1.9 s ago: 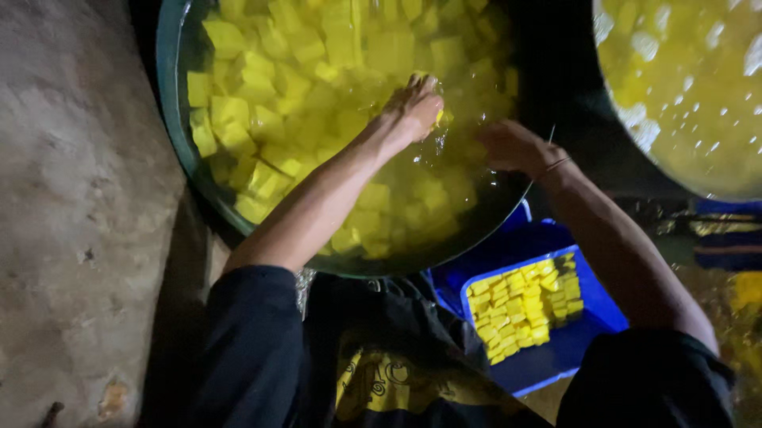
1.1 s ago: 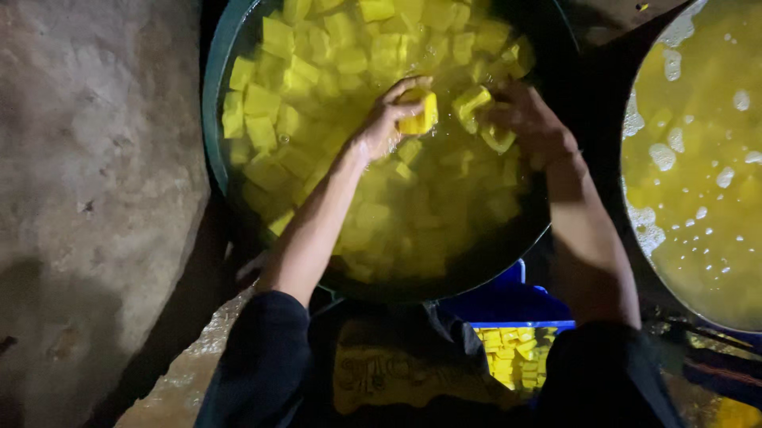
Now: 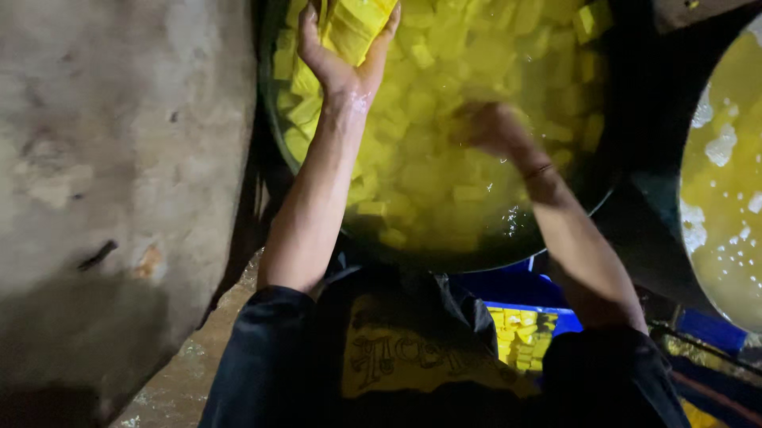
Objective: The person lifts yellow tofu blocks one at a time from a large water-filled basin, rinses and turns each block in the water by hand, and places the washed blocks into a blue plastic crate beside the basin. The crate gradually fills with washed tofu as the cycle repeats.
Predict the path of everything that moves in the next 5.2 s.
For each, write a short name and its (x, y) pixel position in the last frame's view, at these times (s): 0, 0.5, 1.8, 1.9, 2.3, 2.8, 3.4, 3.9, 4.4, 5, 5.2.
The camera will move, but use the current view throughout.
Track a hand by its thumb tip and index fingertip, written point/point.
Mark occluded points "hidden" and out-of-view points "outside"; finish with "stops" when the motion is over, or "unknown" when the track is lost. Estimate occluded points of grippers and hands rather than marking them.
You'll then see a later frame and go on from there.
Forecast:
stack of yellow tofu blocks: (355, 24) (361, 40) (569, 386) (544, 375) (489, 348) (542, 332) hidden hidden hidden hidden hidden
stack of yellow tofu blocks: hidden hidden hidden hidden hidden hidden hidden (449, 131) (442, 90) (439, 70) (402, 70)
left hand: (312, 7)/outside (323, 18)/outside (602, 338)/(591, 327) (592, 341)/(589, 325) (538, 293)/(532, 267) unknown
right hand: (438, 134)/(438, 106) (409, 22)/(409, 14) (579, 397)/(570, 369) (560, 387)/(549, 364) (500, 327)/(500, 344) (537, 312)/(540, 316) (449, 179)/(448, 163) (499, 77)/(498, 71) (495, 57)/(492, 43) (430, 59)/(447, 29) (385, 23)/(383, 16)

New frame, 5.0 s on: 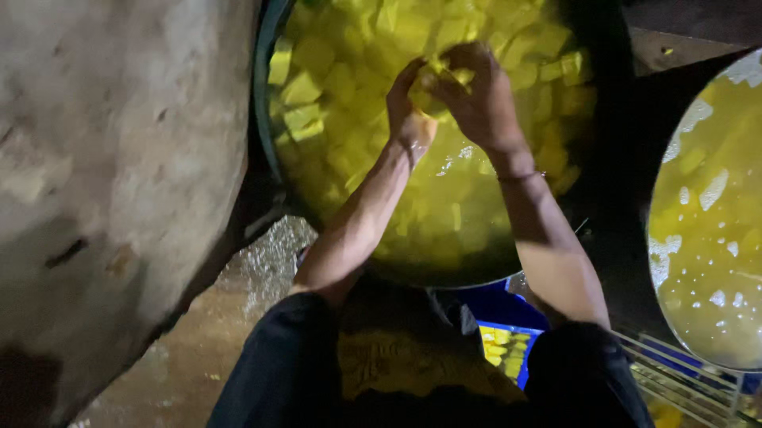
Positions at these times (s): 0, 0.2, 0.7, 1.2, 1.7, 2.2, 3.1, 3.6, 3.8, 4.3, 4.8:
stack of yellow tofu blocks: (432, 92) (395, 88) (317, 77) (475, 148) (603, 411) (493, 345) hidden hidden hidden hidden hidden
stack of yellow tofu blocks: hidden hidden hidden hidden hidden hidden hidden hidden (465, 127) (454, 101) (458, 84)
left hand: (406, 62)/(422, 52) (361, 62)/(385, 42) (270, 60)/(293, 20) (455, 104)/(479, 93) (620, 351)/(622, 330) (578, 310)/(578, 291) (457, 192)/(454, 188) (487, 138)/(480, 131) (477, 136)/(475, 125) (462, 101)/(468, 76) (440, 53)/(456, 53)
right hand: (424, 81)/(442, 53) (382, 42)/(381, 35) (338, 33)/outside (451, 184)/(507, 125) (595, 410)/(608, 377) (499, 312)/(511, 327) (445, 218)/(451, 203) (535, 153)/(534, 146) (520, 66)/(520, 61) (512, 41)/(510, 35) (469, 89)/(479, 68)

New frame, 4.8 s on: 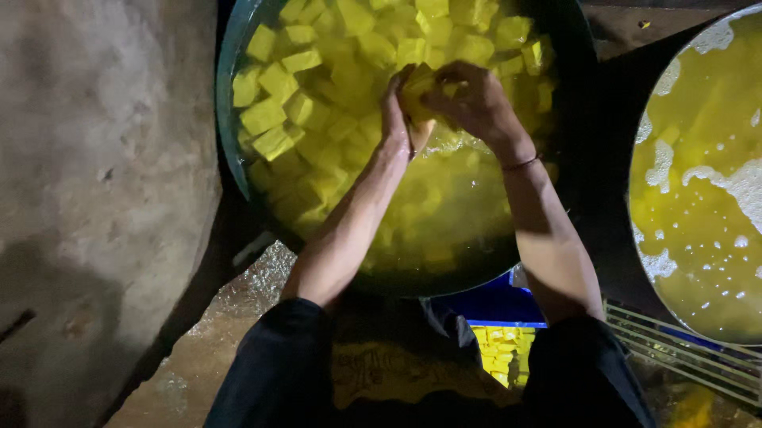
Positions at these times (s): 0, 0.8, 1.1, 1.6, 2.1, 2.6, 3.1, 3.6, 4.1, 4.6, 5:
stack of yellow tofu blocks: (421, 95) (261, 68) (263, 71) (322, 79) (483, 170) (549, 375) (486, 367) hidden hidden hidden hidden
stack of yellow tofu blocks: hidden hidden hidden hidden hidden hidden hidden hidden hidden (390, 147) (405, 109)
left hand: (401, 67)/(417, 64) (211, 62)/(230, 31) (212, 52)/(227, 28) (288, 58)/(302, 37) (465, 134)/(492, 135) (572, 344)/(565, 317) (519, 297)/(518, 267) (371, 200)/(376, 186) (387, 207)/(387, 204) (392, 124)/(408, 122) (382, 88)/(393, 66)
right hand: (429, 100)/(438, 78) (316, 33)/(317, 24) (276, 58)/(270, 18) (374, 92)/(365, 73) (476, 189)/(531, 144) (563, 394)/(556, 373) (493, 339)/(495, 360) (488, 248)/(506, 238) (422, 173)/(433, 159) (410, 115)/(426, 91) (428, 121)/(426, 98)

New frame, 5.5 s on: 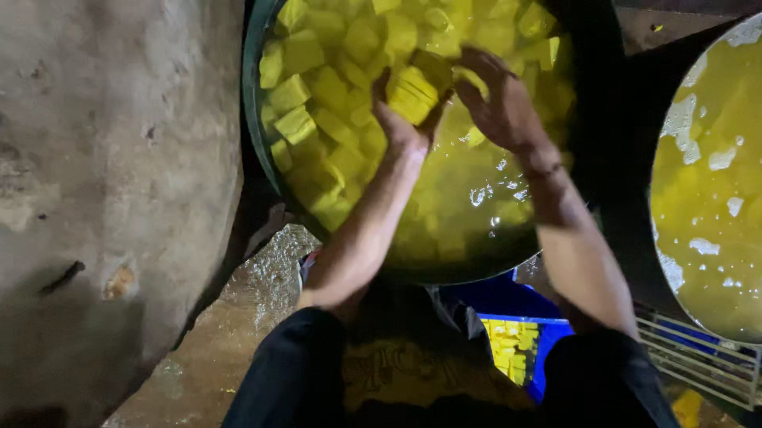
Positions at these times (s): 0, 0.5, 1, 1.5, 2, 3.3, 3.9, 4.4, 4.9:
stack of yellow tofu blocks: (417, 90) (320, 53) (309, 60) (305, 63) (494, 161) hidden hidden hidden hidden
left hand: (379, 61)/(417, 45) (268, 40)/(302, 10) (258, 54)/(281, 23) (266, 34)/(310, 8) (484, 126)/(538, 115) (464, 222)/(474, 207) (440, 137)/(430, 143) (460, 72)/(468, 58) (469, 53)/(483, 51)
right hand: (445, 103)/(443, 68) (388, 122)/(384, 105) (360, 102)/(353, 78) (348, 137)/(354, 126) (470, 168)/(518, 126) (602, 315)/(611, 328) (508, 134)/(518, 108) (543, 50)/(564, 29) (501, 84)/(504, 73)

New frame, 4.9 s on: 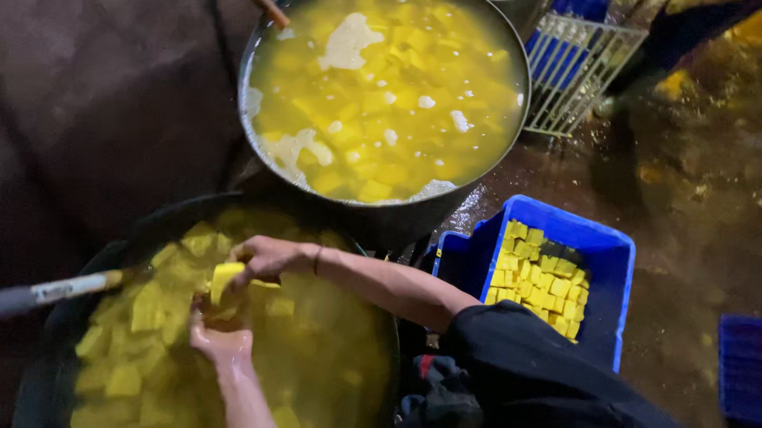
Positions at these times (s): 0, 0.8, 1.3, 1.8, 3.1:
stack of yellow tofu blocks: (224, 297) (231, 334) (222, 344) (248, 315) (545, 251)
left hand: (199, 307)/(205, 289) (199, 360)/(200, 336) (198, 365)/(196, 340) (218, 323)/(226, 292) (443, 299)/(428, 279)
right hand: (233, 286)/(231, 271) (300, 238)/(298, 232) (216, 230)/(212, 220) (241, 327)/(230, 305) (525, 227)/(558, 222)

